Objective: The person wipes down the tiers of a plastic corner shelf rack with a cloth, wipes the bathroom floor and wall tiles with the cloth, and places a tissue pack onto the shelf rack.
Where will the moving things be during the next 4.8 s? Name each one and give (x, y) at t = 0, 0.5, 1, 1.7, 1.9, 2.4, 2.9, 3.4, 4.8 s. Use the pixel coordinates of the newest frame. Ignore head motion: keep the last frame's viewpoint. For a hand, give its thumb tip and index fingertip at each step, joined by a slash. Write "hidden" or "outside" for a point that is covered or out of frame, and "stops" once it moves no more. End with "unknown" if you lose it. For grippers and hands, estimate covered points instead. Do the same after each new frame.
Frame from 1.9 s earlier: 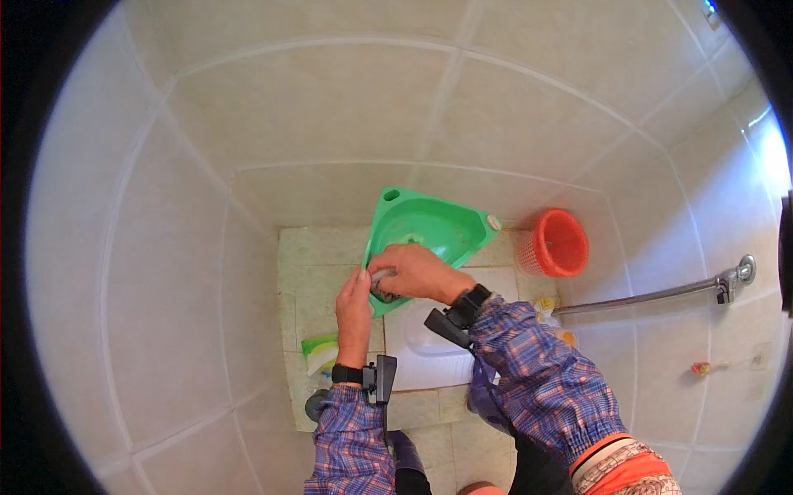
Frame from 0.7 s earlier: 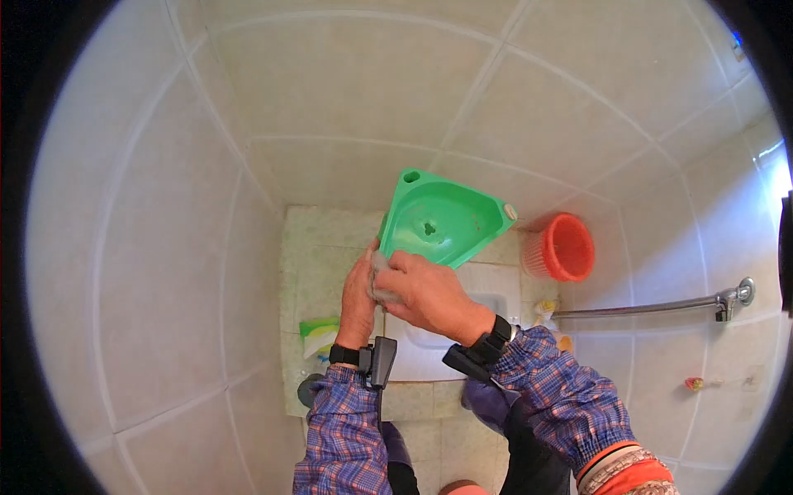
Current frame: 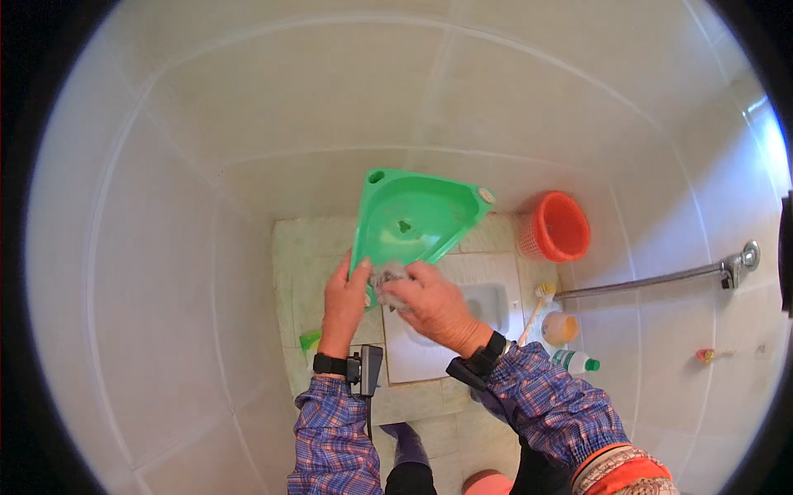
green plastic three-tier corner shelf rack: (409, 225) (399, 230) (393, 226) (400, 242) (434, 261) (424, 283) (424, 274) (422, 280) (404, 287)
grey cleaning cloth: (389, 282) (446, 241) (450, 237) hidden hidden hidden hidden hidden (380, 307)
left hand: (365, 263)/(363, 248) (358, 263)/(354, 248) (350, 260)/(349, 247) (356, 262)/(348, 257) (400, 269)/(386, 260) (394, 283)/(383, 273) (387, 282)/(378, 269) (383, 288)/(372, 274) (361, 285)/(353, 269)
right hand: (405, 307)/(392, 284) (440, 260)/(442, 243) (450, 237)/(456, 222) (408, 243)/(406, 231) (415, 241)/(411, 235) (411, 242)/(409, 233) (392, 277)/(384, 268) (366, 292)/(363, 276) (380, 296)/(370, 284)

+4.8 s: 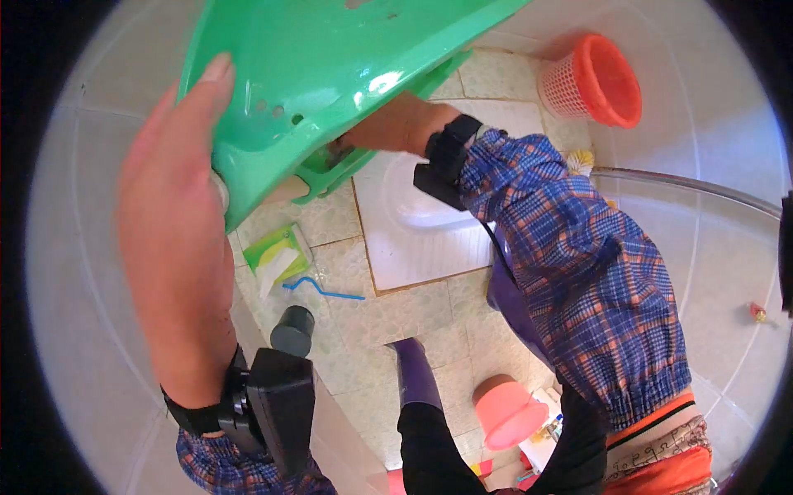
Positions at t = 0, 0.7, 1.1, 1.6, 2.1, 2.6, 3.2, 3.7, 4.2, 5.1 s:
green plastic three-tier corner shelf rack: (335, 80) (314, 91) (319, 91) (316, 77) (316, 84) (331, 72) (359, 28) outside outside (264, 8)
grey cleaning cloth: (337, 153) (329, 157) (325, 160) (404, 91) (311, 152) (331, 146) hidden hidden (469, 116) (559, 106)
left hand: (198, 88)/(215, 72) (205, 103)/(208, 78) (197, 92)/(213, 75) (188, 98)/(201, 77) (171, 110)/(191, 81) (193, 89)/(221, 58) (200, 76)/(225, 72) (228, 53)/(253, 52) (219, 65)/(239, 57) (160, 112)/(186, 96)
right hand: (335, 135)/(317, 119) (305, 96)/(296, 78) (325, 137)/(314, 123) (348, 139)/(340, 136) (323, 122)/(316, 109) (323, 106)/(318, 79) (333, 108)/(318, 91) (449, 25)/(407, 1) (509, 85)/(481, 68) (566, 98)/(550, 81)

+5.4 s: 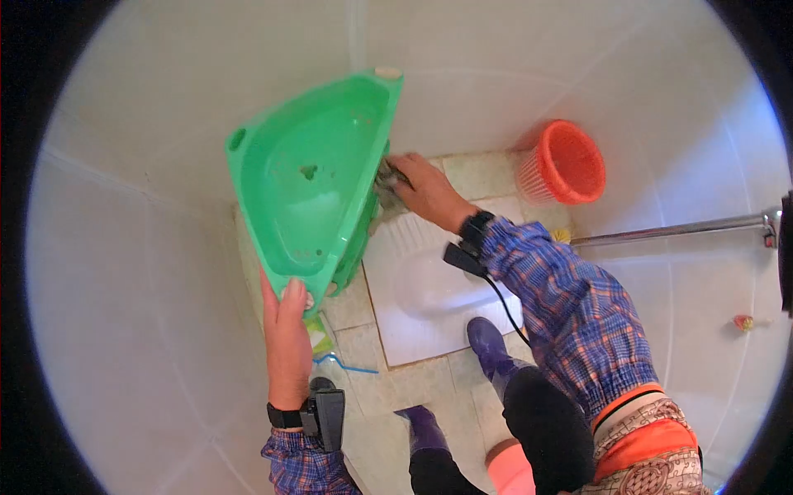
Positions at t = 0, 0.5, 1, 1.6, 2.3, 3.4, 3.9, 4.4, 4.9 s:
green plastic three-tier corner shelf rack: (320, 186) (270, 220) (290, 212) (293, 189) (288, 182) (306, 189) (305, 193) (310, 184) (316, 185)
grey cleaning cloth: (389, 183) (308, 273) (311, 202) (323, 214) (339, 231) (332, 206) (326, 206) (407, 136) (409, 152)
left hand: (294, 284)/(290, 258) (282, 332)/(277, 313) (322, 280)/(298, 271) (330, 268)/(305, 261) (330, 265)/(309, 258) stops
right hand: (397, 181)/(388, 163) (327, 288)/(317, 278) (323, 216)/(313, 210) (298, 195)/(281, 178) (291, 201)/(275, 189) (344, 207)/(336, 199) (328, 201)/(320, 189) (421, 136)/(419, 112) (415, 161)/(416, 136)

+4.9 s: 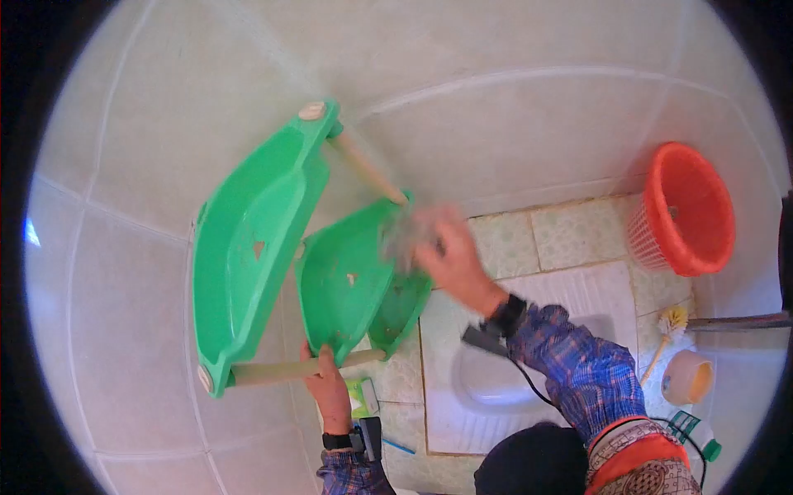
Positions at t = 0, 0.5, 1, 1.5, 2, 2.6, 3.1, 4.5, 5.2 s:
grey cleaning cloth: (406, 239) (408, 277) (404, 271) (401, 267) (402, 261) (396, 264) (405, 264) (399, 275) (401, 280)
right hand: (416, 249)/(416, 218) (418, 280)/(415, 263) (376, 306)/(373, 299) (388, 286)/(387, 279) (387, 281)/(384, 274) (386, 281)/(385, 275) (384, 289)/(385, 285) (394, 322)/(396, 318) (381, 330)/(377, 324)

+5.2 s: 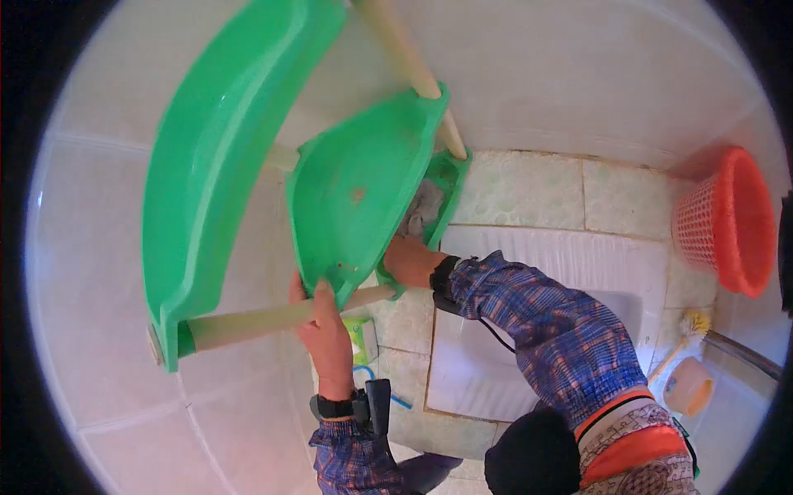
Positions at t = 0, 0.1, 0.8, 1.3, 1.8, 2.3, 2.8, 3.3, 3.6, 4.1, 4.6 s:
green plastic three-tier corner shelf rack: (328, 189) (329, 187) (329, 192) (329, 192) (329, 193) (329, 191) (339, 191) (339, 189) (339, 190) (335, 213) (337, 212)
grey cleaning cloth: (423, 208) (422, 212) (424, 211) (430, 204) (430, 203) (429, 201) (444, 211) (443, 215) (457, 186) (433, 196) (422, 201)
right hand: (392, 264)/(388, 256) (394, 260)/(386, 250) (388, 248)/(387, 244) (387, 227)/(381, 218) (381, 239)/(379, 238) (415, 187)/(410, 180) (408, 248)/(412, 247) (403, 268)/(406, 265) (412, 217)/(415, 214) (401, 231)/(396, 218) (408, 245)/(408, 239)

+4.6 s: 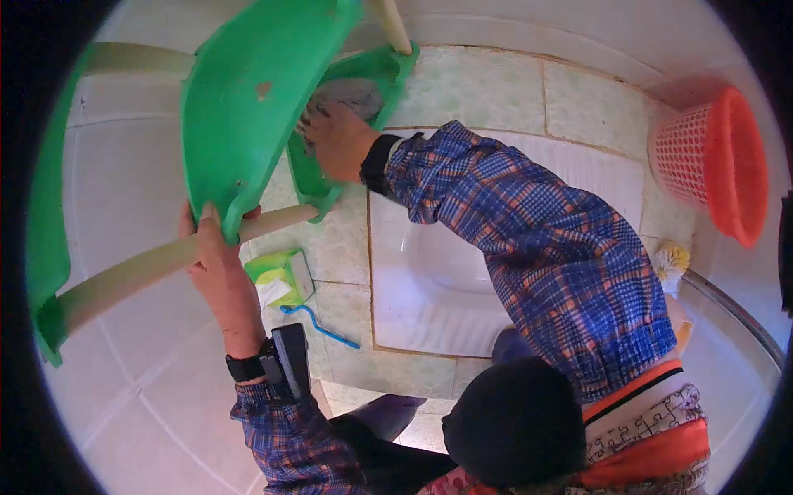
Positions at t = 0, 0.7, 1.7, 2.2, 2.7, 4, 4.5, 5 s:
green plastic three-tier corner shelf rack: (235, 124) (236, 114) (230, 97) (230, 97) (234, 89) (238, 96) (235, 97) (234, 114)
grey cleaning cloth: (344, 101) (336, 132) (372, 99) (372, 78) (369, 75) (383, 70) (367, 101) (367, 106)
left hand: (208, 207)/(210, 188) (209, 207)/(202, 186) (374, 114)/(359, 97) (383, 86)/(379, 66) (383, 86)/(382, 71) (386, 75)/(382, 61) (358, 100)/(355, 94) (366, 108)/(362, 95)
right hand: (329, 155)/(329, 148) (316, 138)/(316, 130) (492, 88)/(492, 60) (491, 88)/(491, 59) (417, 49)/(425, 27) (403, 53)/(409, 33) (404, 53)/(409, 32) (400, 62)/(404, 38)

